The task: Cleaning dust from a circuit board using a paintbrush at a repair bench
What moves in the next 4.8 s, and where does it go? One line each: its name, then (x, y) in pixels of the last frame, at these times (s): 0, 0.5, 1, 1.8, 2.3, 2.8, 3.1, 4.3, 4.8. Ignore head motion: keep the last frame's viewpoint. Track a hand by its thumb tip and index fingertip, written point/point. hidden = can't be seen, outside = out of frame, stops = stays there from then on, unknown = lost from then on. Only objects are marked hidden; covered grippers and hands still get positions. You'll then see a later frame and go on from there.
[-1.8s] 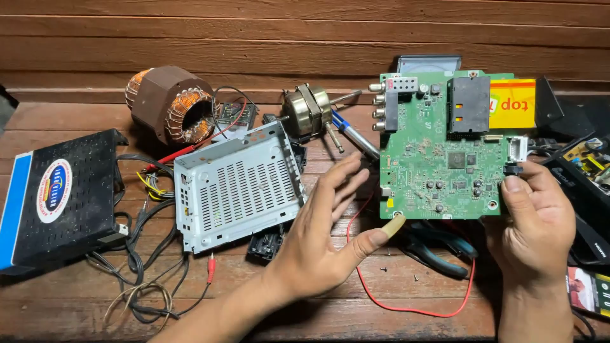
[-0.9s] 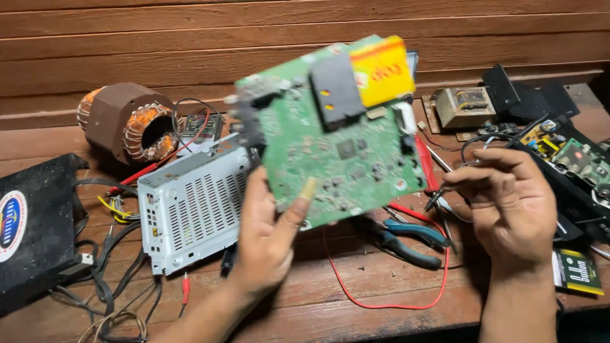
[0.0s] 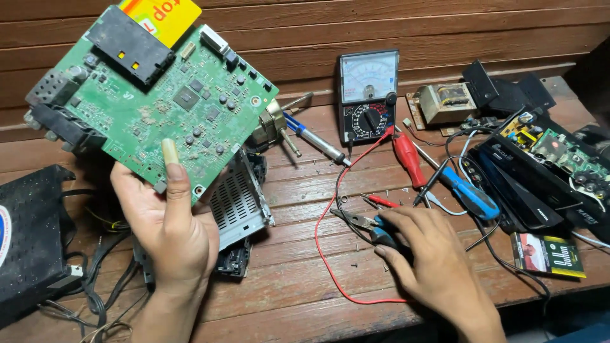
green circuit board with yellow card: (160, 105) (197, 113) (289, 144) (336, 179) (330, 173) (324, 172) (326, 173) (304, 174) (319, 171)
blue-handled pliers: (379, 232) (417, 218) (461, 203) (454, 205) (454, 208) (441, 202) (444, 203) (450, 215) (450, 215)
left hand: (170, 161)/(145, 149) (196, 166)/(174, 151) (279, 208)/(259, 178) (316, 226)/(306, 194) (313, 222)/(301, 192) (308, 217)/(297, 184) (309, 218)/(298, 183) (295, 216)/(280, 182) (301, 217)/(290, 184)
right hand: (379, 249)/(383, 212) (416, 236)/(429, 209) (457, 212)/(473, 198) (448, 211)/(463, 197) (449, 212)/(463, 200) stops

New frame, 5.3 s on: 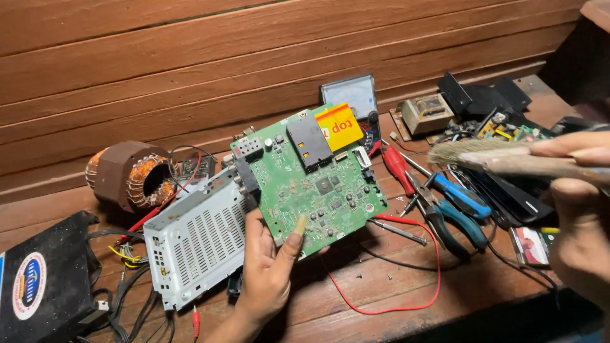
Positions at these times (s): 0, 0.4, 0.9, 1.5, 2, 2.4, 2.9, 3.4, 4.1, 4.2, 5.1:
green circuit board with yellow card: (307, 184) (310, 185) (324, 188) (320, 190) (318, 188) (319, 188) (320, 188) (318, 188) (320, 188) (319, 189) (301, 182)
wooden paintbrush with red tip: (534, 162) (474, 110) (452, 156) (447, 167) (441, 170) (451, 164) (454, 168) (455, 168) (436, 173) (420, 181) (392, 193)
left hand: (296, 233)/(284, 212) (304, 233)/(287, 212) (318, 235)/(302, 209) (313, 237)/(302, 214) (313, 233)/(300, 210) (311, 233)/(299, 212) (312, 234)/(300, 214) (315, 234)/(303, 215) (315, 236)/(304, 226) (316, 234)/(303, 223) (307, 232)/(295, 211)
right hand: (579, 176)/(561, 155) (504, 107)/(491, 107) (450, 160)/(489, 140) (433, 167)/(466, 158) (432, 171)/(465, 162) (453, 167)/(489, 148) (450, 165)/(490, 159) (448, 167)/(490, 159) (426, 169)/(460, 162) (403, 184)/(436, 166) (373, 201)/(395, 178)

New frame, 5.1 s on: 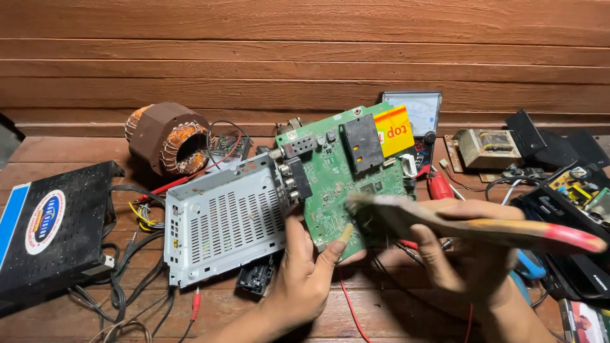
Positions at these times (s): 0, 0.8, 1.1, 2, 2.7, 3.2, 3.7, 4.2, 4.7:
green circuit board with yellow card: (345, 186) (354, 184) (358, 182) (331, 167) (346, 171) (338, 169) (337, 162) (346, 166) (338, 167)
wooden paintbrush with red tip: (448, 224) (427, 233) (436, 240) (425, 232) (443, 235) (430, 220) (443, 218) (424, 261) (458, 219)
left hand: (340, 242)/(330, 215) (345, 250)/(326, 210) (344, 251)/(329, 215) (328, 232)/(315, 208) (332, 232)/(323, 209) (326, 230)/(316, 208) (325, 232)/(313, 203) (331, 236)/(320, 198) (324, 234)/(318, 218)
right hand: (421, 227)/(456, 208) (395, 231)/(384, 212) (400, 240)/(421, 215) (400, 244)/(398, 216) (400, 253)/(409, 224) (410, 237)/(416, 210) (420, 225)/(426, 218) (400, 264)/(374, 252) (427, 217)/(452, 204)

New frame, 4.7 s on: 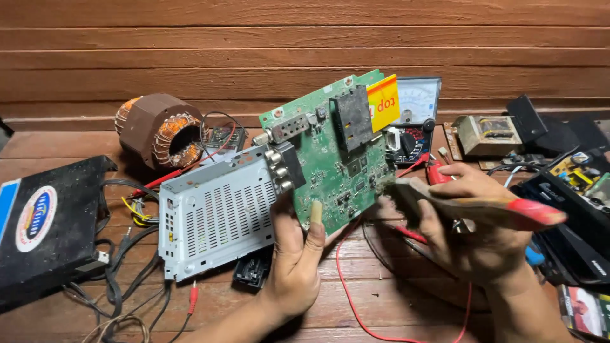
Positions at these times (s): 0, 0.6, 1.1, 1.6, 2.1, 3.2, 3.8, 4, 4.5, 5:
green circuit board with yellow card: (334, 157) (338, 161) (329, 156) (339, 163) (334, 163) (342, 169) (340, 171) (341, 174) (349, 172) (351, 176)
wooden paintbrush with red tip: (457, 208) (444, 212) (464, 210) (446, 225) (462, 203) (468, 210) (450, 203) (468, 223) (461, 222) (472, 195)
left hand: (321, 226)/(314, 210) (325, 227)/(306, 182) (319, 224)/(307, 190) (327, 236)/(302, 190) (322, 234)/(318, 199) (325, 228)/(319, 196) (325, 223)/(320, 197) (325, 226)/(320, 212) (330, 235)/(329, 203) (330, 229)/(309, 180)
right hand: (426, 206)/(451, 192) (411, 218)/(428, 206) (433, 207)/(444, 198) (413, 221)/(421, 223) (428, 205)/(462, 181) (441, 206)/(476, 196) (419, 199)/(443, 184) (437, 214)/(445, 207) (428, 216)/(427, 216) (443, 192)/(470, 175)

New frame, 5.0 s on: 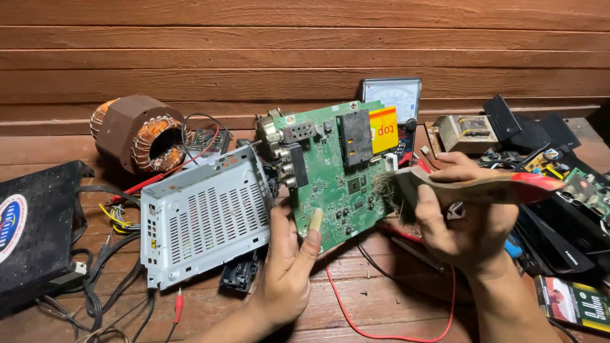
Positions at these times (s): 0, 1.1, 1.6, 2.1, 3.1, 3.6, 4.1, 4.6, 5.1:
green circuit board with yellow card: (335, 176) (336, 177) (337, 178) (338, 179) (353, 187) (278, 152) (292, 154) stops
wooden paintbrush with red tip: (453, 192) (443, 202) (460, 199) (430, 208) (519, 198) (406, 228) (420, 228) (394, 269) (407, 259)
left hand: (316, 230)/(294, 182) (318, 231)/(310, 196) (317, 227)/(313, 206) (320, 227)/(316, 196) (297, 230)/(300, 199) (245, 213)/(243, 194) (257, 218)/(254, 194) (250, 208)/(249, 189) (251, 210)/(251, 188)
right hand: (425, 191)/(450, 173) (413, 205)/(439, 182) (441, 198)/(471, 182) (408, 206)/(425, 195) (508, 196)/(545, 190) (372, 222)/(388, 209) (386, 213)/(386, 210) (363, 264)/(377, 248) (372, 251)/(386, 240)

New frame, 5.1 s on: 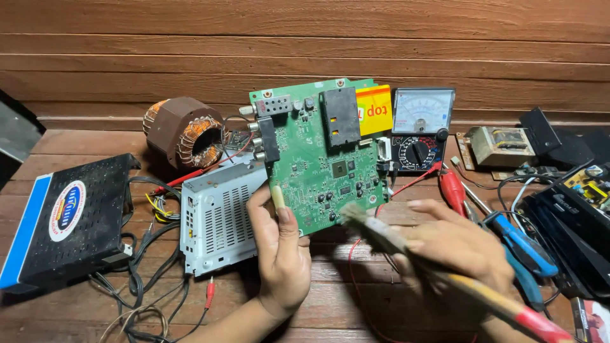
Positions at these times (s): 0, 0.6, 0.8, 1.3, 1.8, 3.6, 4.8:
green circuit board with yellow card: (319, 157) (368, 188) (388, 229) (382, 240) (360, 200) (293, 184) (298, 187)
wooden paintbrush with red tip: (434, 267) (569, 187) (569, 172) (463, 211) (457, 191) (467, 187) (450, 233)
left hand: (283, 209)/(283, 189) (317, 213)/(321, 187) (332, 219)/(342, 200) (331, 222)/(343, 204) (357, 284)/(358, 212) (283, 230)/(297, 247) (336, 263)/(333, 266)
right hand: (399, 256)/(414, 246) (584, 203)/(592, 201) (586, 163)/(572, 152) (462, 206)/(450, 194) (464, 178)/(453, 167) (467, 193)/(468, 173) (372, 225)/(376, 235)

